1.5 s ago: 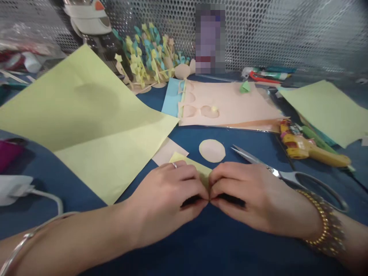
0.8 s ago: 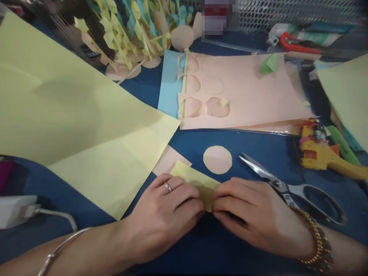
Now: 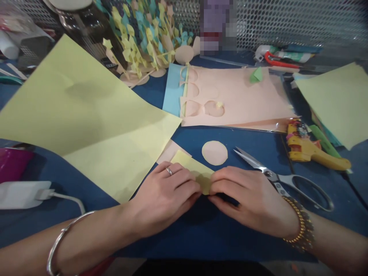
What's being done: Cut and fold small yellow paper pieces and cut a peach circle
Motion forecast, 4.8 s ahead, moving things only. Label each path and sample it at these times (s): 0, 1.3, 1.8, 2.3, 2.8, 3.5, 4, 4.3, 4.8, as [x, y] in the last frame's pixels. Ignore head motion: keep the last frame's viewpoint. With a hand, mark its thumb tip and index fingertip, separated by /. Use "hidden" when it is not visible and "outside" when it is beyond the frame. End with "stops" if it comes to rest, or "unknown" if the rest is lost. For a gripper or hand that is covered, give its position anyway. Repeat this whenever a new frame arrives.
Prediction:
left hand: [197, 191]/[198, 192] [199, 195]/[204, 198] [198, 197]/[205, 203] [196, 197]/[206, 201] [204, 197]/[202, 196] [205, 195]/[202, 194] [204, 203]/[205, 203] [205, 204]/[206, 200] [205, 205]/[207, 200]
right hand: [213, 194]/[211, 195] [212, 191]/[211, 195] [212, 193]/[210, 196] [216, 193]/[211, 196] [216, 191]/[217, 198] [216, 190]/[217, 196] [218, 189]/[216, 195] [214, 185]/[212, 190] [217, 188]/[215, 192]

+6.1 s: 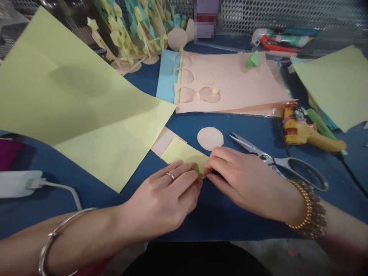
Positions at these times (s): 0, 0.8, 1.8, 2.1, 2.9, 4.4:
left hand: [198, 189]/[203, 183] [198, 179]/[198, 177] [199, 178]/[197, 178] [199, 183]/[199, 178] [199, 179]/[199, 179] [199, 183]/[199, 183]
right hand: [209, 172]/[211, 176] [212, 174]/[210, 177] [209, 175]/[209, 178] [212, 175]/[209, 178] [212, 175]/[210, 177] [211, 182]/[209, 183]

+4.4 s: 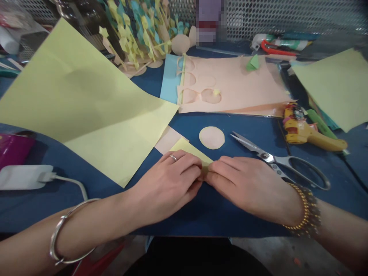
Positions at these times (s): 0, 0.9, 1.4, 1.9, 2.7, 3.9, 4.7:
left hand: [200, 179]/[201, 179] [196, 186]/[200, 183] [195, 186]/[200, 184] [196, 187]/[202, 183] [199, 179]/[199, 179] [199, 178]/[199, 179] [198, 191]/[203, 184]

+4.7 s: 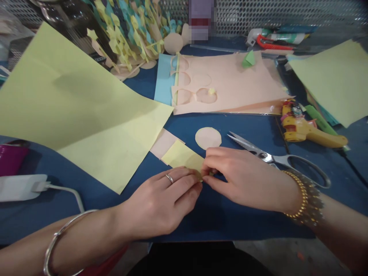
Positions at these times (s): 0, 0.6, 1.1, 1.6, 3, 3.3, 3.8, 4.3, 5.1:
small yellow paper strip: [185, 159] [186, 158] [191, 155] stops
left hand: [195, 196]/[201, 187] [196, 189]/[202, 181] [193, 186]/[201, 183] [196, 184]/[198, 186] [194, 183]/[196, 184] [194, 181]/[193, 183] [195, 179]/[193, 183] [191, 180]/[196, 183] [194, 180]/[192, 181]
right hand: [208, 176]/[211, 181] [211, 179]/[211, 182] [209, 182]/[210, 184] [207, 179]/[210, 185] [212, 183]/[209, 186] [213, 181]/[215, 191] [213, 182]/[214, 189] [214, 181]/[214, 190] [209, 178]/[212, 182]

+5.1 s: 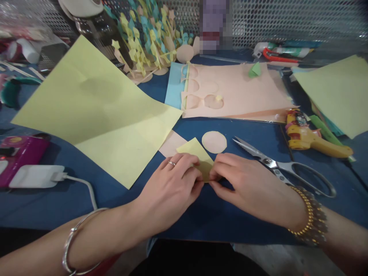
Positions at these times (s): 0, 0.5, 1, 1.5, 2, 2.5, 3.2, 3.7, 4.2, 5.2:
left hand: [200, 179]/[197, 181] [198, 178]/[196, 181] [197, 178]/[204, 182] [201, 181]/[199, 182] [203, 180]/[201, 180] [204, 181]/[202, 176] [203, 179]/[200, 177] [203, 178]/[199, 178] [200, 178]/[202, 177] [201, 188]/[203, 183]

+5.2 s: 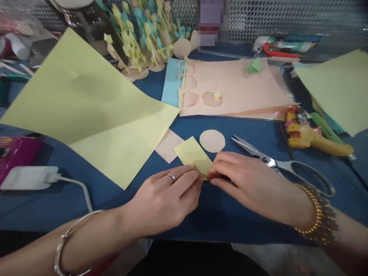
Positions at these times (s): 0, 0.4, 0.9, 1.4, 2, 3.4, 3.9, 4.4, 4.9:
left hand: [198, 189]/[201, 183] [198, 188]/[201, 181] [199, 189]/[198, 182] [195, 180]/[195, 177] [198, 178]/[196, 172] [196, 189]/[203, 181] [198, 188]/[202, 180] [194, 183]/[198, 177] [192, 179]/[196, 174]

